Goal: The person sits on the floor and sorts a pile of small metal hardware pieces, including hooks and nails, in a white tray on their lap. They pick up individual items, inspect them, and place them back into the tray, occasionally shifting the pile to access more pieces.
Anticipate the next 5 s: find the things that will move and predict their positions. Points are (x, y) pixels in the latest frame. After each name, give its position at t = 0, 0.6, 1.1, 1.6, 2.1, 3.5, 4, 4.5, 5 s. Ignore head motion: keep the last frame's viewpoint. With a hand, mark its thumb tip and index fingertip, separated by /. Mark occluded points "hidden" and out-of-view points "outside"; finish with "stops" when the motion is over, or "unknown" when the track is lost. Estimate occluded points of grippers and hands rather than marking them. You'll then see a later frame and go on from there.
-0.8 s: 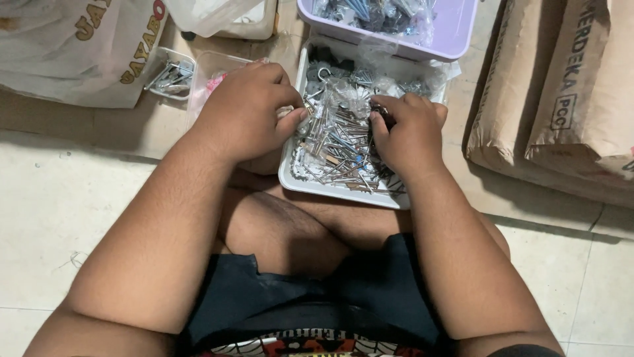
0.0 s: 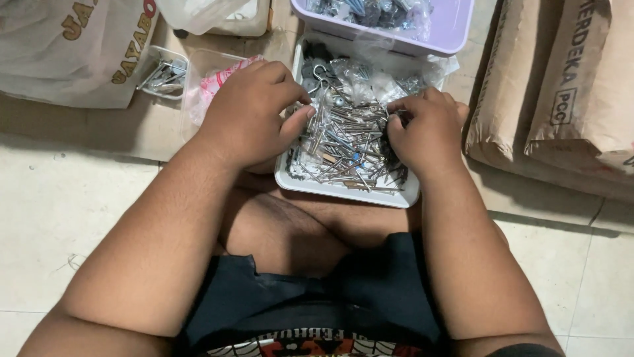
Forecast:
left hand: (302, 111)/(299, 102) (316, 114)/(312, 107) (316, 116)/(314, 108) (316, 117)/(312, 109) (355, 181)/(359, 164) (364, 184)/(350, 175) (366, 185)/(350, 175) (364, 189)/(346, 176) (367, 198)/(357, 168)
right hand: (394, 120)/(392, 110) (406, 116)/(402, 106) (409, 117)/(402, 95) (407, 127)/(407, 111) (409, 138)/(401, 127) (417, 121)/(421, 120) (410, 112)/(414, 113) (420, 120)/(422, 119) (403, 145)/(402, 131)

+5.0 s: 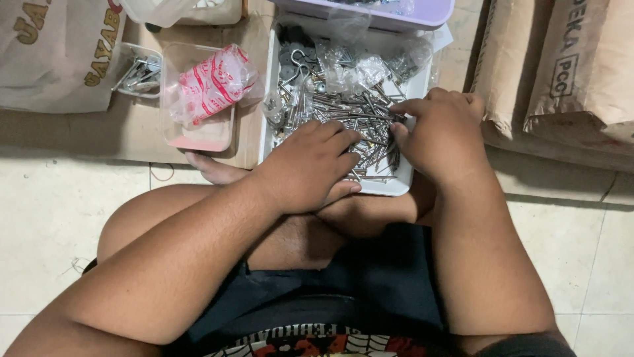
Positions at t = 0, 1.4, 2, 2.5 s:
small metal nail: hidden (352, 144) (373, 109) (372, 107)
left hand: (363, 188)/(353, 157) (346, 146)/(334, 141) (267, 94)/(255, 90) (264, 98)/(252, 93)
right hand: (401, 129)/(400, 114) (361, 150)/(362, 147) (383, 119)/(381, 112) (383, 116)/(380, 110)

